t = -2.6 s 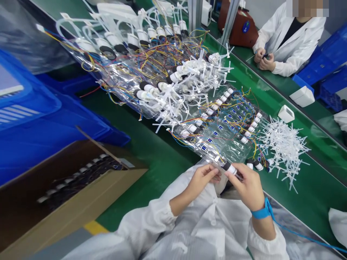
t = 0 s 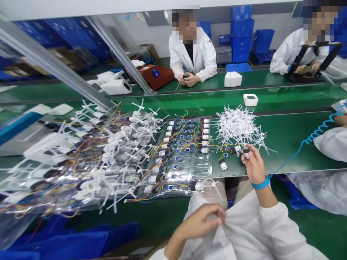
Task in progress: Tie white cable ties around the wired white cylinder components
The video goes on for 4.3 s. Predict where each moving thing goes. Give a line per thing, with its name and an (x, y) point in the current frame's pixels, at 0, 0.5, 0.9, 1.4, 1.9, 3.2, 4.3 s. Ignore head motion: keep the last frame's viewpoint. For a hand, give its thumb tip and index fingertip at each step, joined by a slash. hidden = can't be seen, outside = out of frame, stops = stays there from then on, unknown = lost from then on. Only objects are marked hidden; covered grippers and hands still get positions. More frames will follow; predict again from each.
wired white cylinder component: (246, 152) (240, 156) (240, 157) (237, 157) (239, 157) (243, 158) (254, 156)
left hand: (224, 221)/(227, 222) (213, 159)/(211, 145) (208, 152)/(209, 149) (211, 142)/(215, 142) (230, 134)/(235, 136) (216, 135)/(214, 146) (254, 147)/(253, 148)
right hand: (249, 152)/(245, 145) (239, 157)/(236, 151) (237, 159)/(234, 152) (234, 161)/(231, 152) (233, 161)/(233, 151) (238, 159)/(237, 152) (241, 156)/(239, 155)

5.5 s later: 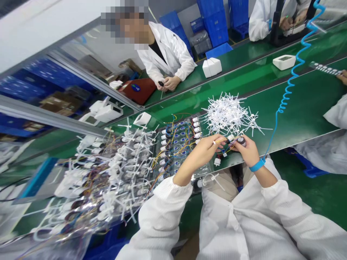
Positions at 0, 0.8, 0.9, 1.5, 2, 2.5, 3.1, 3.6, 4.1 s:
wired white cylinder component: (241, 141) (242, 140) (242, 141) (240, 140) (241, 141) (241, 143) (238, 143) (256, 173) (260, 175)
left hand: (224, 138)/(227, 143) (226, 136)/(232, 146) (227, 138)/(232, 147) (230, 150)/(231, 151) (227, 139)/(228, 145) (227, 137)/(230, 144) (226, 134)/(228, 144) (238, 167)/(249, 176) (262, 187)/(256, 175)
right hand: (232, 141)/(234, 142) (232, 140)/(235, 141) (233, 140)/(235, 139) (231, 143)/(232, 136) (232, 144)/(232, 140) (233, 145)/(233, 140) (233, 145)/(232, 141) (250, 176)/(247, 169) (257, 177)/(253, 169)

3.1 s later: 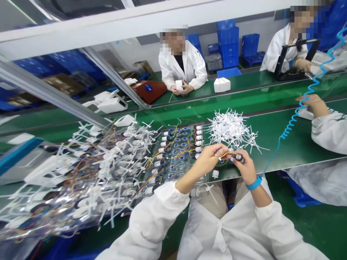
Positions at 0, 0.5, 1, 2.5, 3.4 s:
wired white cylinder component: (239, 157) (253, 189) (254, 193) (238, 184) (239, 187)
left hand: (230, 147)/(229, 156) (239, 179)/(246, 191) (255, 205)/(251, 193) (241, 186)/(240, 182) (241, 190)/(240, 184)
right hand: (233, 159)/(232, 154) (246, 192)/(243, 184) (251, 194)/(248, 186) (243, 191)/(247, 190) (242, 190)/(243, 182)

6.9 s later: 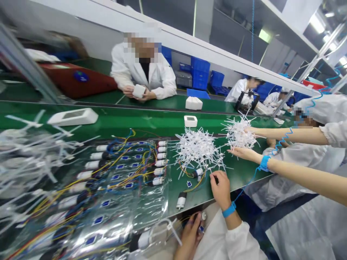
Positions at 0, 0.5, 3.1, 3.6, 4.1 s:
wired white cylinder component: (203, 217) (204, 216) hidden hidden (205, 209)
right hand: (213, 175)/(209, 178) (213, 174)/(210, 177) (228, 163)/(228, 161) (223, 164)/(224, 162) (228, 165)/(228, 163)

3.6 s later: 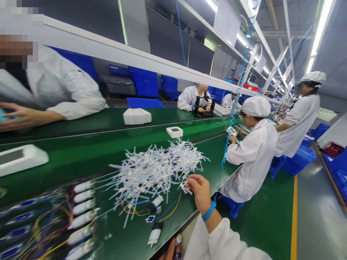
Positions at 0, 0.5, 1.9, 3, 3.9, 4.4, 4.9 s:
white cable tie: (183, 186) (186, 183) (189, 183) (190, 185) (188, 183) (184, 185) (184, 184)
right hand: (187, 179)/(189, 177) (193, 179)/(194, 175) (194, 179)/(195, 176) (194, 180)/(195, 177) (193, 180)/(195, 175) (191, 180)/(193, 177) (190, 180)/(191, 177)

